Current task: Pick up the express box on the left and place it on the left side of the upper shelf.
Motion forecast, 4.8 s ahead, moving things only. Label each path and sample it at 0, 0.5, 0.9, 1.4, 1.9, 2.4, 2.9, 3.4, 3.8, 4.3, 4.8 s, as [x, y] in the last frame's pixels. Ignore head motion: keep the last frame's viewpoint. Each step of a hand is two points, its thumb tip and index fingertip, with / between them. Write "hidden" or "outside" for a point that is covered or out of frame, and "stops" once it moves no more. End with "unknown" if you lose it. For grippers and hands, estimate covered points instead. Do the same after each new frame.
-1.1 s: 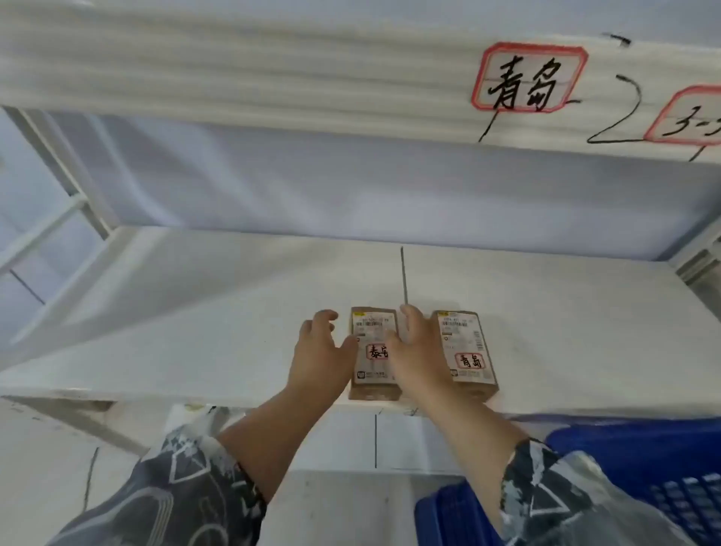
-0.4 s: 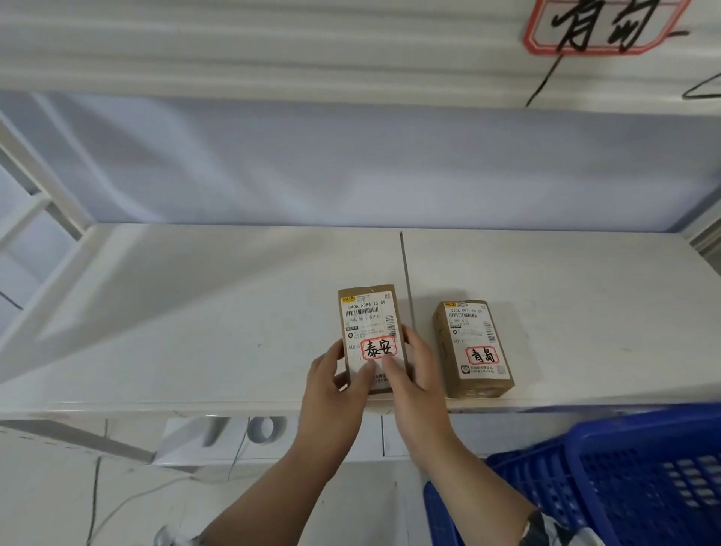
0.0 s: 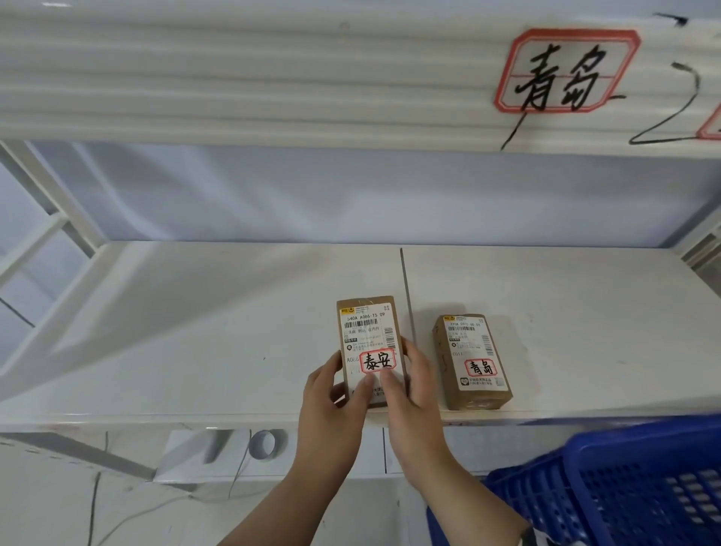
cardboard express box labeled 泰安: [372, 349] [366, 352] [366, 357] [400, 438] [247, 454] hidden hidden outside outside outside outside
left hand: [366, 372]/[353, 341] [357, 378]/[341, 342] [360, 395]/[341, 352] [431, 535]/[368, 402] outside/[200, 428] unknown
right hand: [385, 368]/[391, 339] [375, 375]/[389, 344] [378, 395]/[391, 352] [370, 539]/[417, 475] outside/[228, 507] unknown

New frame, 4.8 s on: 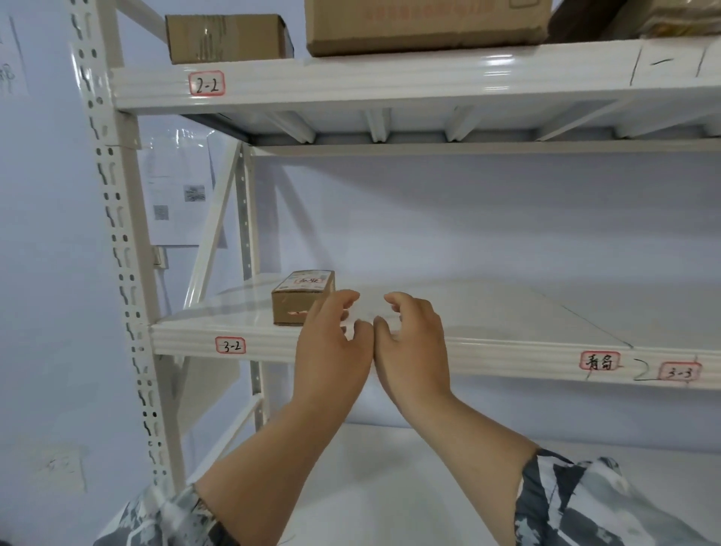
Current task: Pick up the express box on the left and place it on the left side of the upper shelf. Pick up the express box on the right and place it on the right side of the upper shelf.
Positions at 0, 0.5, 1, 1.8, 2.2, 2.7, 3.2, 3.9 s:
cardboard express box labeled 青岛: [602, 539] [602, 539] [602, 539] [602, 539] [610, 536] [594, 528] [587, 523] [574, 522]
left hand: [358, 319]/[357, 291] [459, 423]/[466, 407] [590, 540]/[594, 523] outside/[559, 535] outside outside/[575, 535] [568, 545]/[565, 525] [545, 539]/[551, 512]
right hand: [383, 317]/[383, 295] [482, 429]/[469, 410] [610, 545]/[588, 514] outside/[622, 543] outside/[608, 543] outside/[593, 529] [591, 543]/[582, 522] [570, 545]/[567, 516]

